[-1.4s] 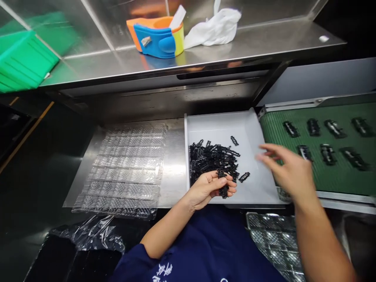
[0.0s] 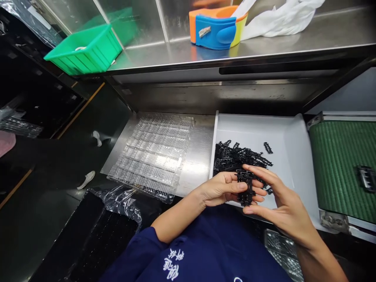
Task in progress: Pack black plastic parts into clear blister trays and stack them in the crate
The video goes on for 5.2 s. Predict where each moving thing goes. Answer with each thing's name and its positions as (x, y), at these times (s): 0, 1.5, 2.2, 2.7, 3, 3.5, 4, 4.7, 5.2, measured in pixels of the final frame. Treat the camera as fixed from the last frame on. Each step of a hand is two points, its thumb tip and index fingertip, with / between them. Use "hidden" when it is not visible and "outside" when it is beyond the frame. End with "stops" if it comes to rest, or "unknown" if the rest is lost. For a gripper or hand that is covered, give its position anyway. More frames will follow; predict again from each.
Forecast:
stack of black plastic parts: (245, 188) (244, 191) (277, 194) (260, 195) (249, 188) (253, 184) (255, 175) (244, 185) (247, 182)
left hand: (249, 186)/(260, 187) (251, 194)/(255, 193) (296, 201)/(293, 197) (272, 207)/(273, 201) (256, 193)/(262, 190) (269, 188)/(269, 186) (269, 175)/(268, 170) (254, 190)/(261, 185) (267, 187)/(264, 179)
right hand: (243, 202)/(248, 168) (249, 208)/(261, 173) outside (277, 198)/(277, 191) (255, 204)/(266, 171) (278, 175)/(279, 160) (305, 165)/(300, 154) (247, 200)/(258, 168) (273, 145)/(274, 145)

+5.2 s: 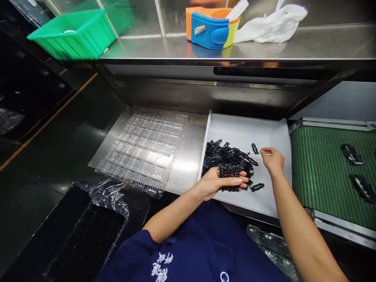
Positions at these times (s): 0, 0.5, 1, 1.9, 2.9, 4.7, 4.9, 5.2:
stack of black plastic parts: (230, 177) (211, 164) (212, 174) (204, 169) (196, 164) (183, 122) stops
black plastic part: (255, 148) (247, 144) (221, 175) hidden hidden hidden hidden hidden
left hand: (245, 181)/(245, 175) (220, 166)/(220, 160) (212, 173)/(217, 168) (204, 175)/(210, 166) (194, 171)/(187, 159) (177, 123)/(182, 117) stops
right hand: (257, 146)/(259, 147) (248, 145)/(247, 142) (212, 185)/(213, 171) (212, 170)/(214, 163) (195, 164)/(186, 162) (202, 171)/(207, 164) stops

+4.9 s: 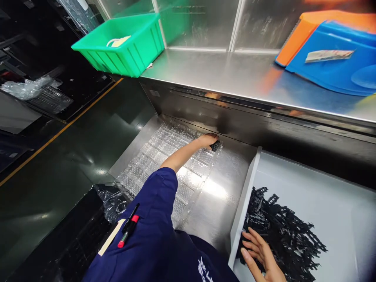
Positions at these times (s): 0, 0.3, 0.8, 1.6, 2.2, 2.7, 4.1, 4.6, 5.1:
clear blister tray: (170, 168) (170, 168) (170, 168) (170, 168) (169, 174) (168, 175) (177, 181) stops
left hand: (210, 149)/(218, 140) (211, 150)/(217, 143) (210, 150)/(214, 144) (213, 147)/(211, 146) (162, 185)/(158, 175) (168, 184)/(163, 177) outside outside outside
right hand: (244, 247)/(247, 228) (243, 247)/(246, 228) (239, 251)/(243, 230) (238, 251)/(237, 233) (211, 232)/(215, 214) (193, 206)/(201, 198) outside outside outside

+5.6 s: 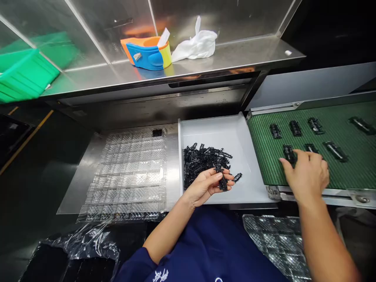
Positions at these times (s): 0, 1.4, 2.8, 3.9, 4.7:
stack of black plastic parts: (222, 179) (208, 179) (213, 178) (203, 184) (203, 188)
left hand: (226, 175)/(229, 173) (210, 176)/(215, 171) (220, 179)/(227, 174) (207, 186)/(216, 179) (212, 191)/(219, 185)
right hand: (281, 154)/(287, 152) (230, 155)/(232, 146) (219, 189)/(215, 162) (208, 197)/(206, 167) (218, 206)/(214, 168)

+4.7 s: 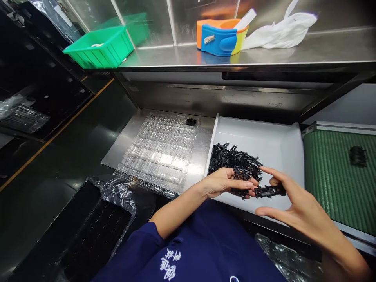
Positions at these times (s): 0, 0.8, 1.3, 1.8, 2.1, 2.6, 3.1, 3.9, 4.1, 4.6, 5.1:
stack of black plastic parts: (242, 182) (265, 191) (267, 187) (260, 176) (256, 172) (262, 183) (263, 185) (235, 176) (241, 181) (235, 178) (215, 173)
black plastic part: (269, 188) (269, 188) (269, 188) (269, 188) (269, 188) hidden hidden (271, 186) (265, 181) (247, 180) hidden
left hand: (257, 187)/(260, 185) (281, 193)/(284, 193) (280, 187)/(285, 187) (281, 177)/(276, 172) (274, 172)/(271, 168) (278, 186)/(277, 181) (278, 188)/(277, 182) (248, 173)/(248, 172) (249, 175)/(252, 177) (244, 183)/(245, 177) (219, 172)/(226, 167)
right hand: (254, 204)/(258, 168) (280, 204)/(287, 177) (276, 202)/(280, 174) (332, 148)/(334, 149) (280, 183)/(273, 172) (271, 198)/(284, 176) (271, 202)/(284, 175) (260, 182)/(269, 177) (262, 185)/(265, 170) (245, 190)/(245, 164) (223, 184)/(220, 161)

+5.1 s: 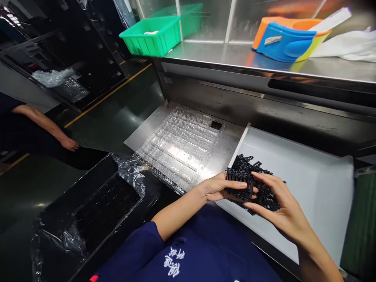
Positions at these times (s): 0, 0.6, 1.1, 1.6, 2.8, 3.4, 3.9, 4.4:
stack of black plastic parts: (239, 185) (223, 169) (214, 134) (210, 133) (211, 131) (213, 129) stops
black plastic part: hidden hidden hidden hidden hidden outside (329, 219) (276, 221)
left hand: (248, 187)/(254, 182) (233, 177)/(233, 158) (205, 157)/(199, 152) (205, 179)/(199, 166) (212, 181)/(205, 166) (213, 162)/(213, 154) (366, 213)/(352, 213) (280, 198)/(280, 201)
right hand: (247, 199)/(251, 174) (228, 171)/(220, 165) (209, 135)/(213, 133) (204, 139)/(208, 132) (205, 139)/(207, 135) (361, 177)/outside (369, 231)/(361, 222) (283, 227)/(276, 216)

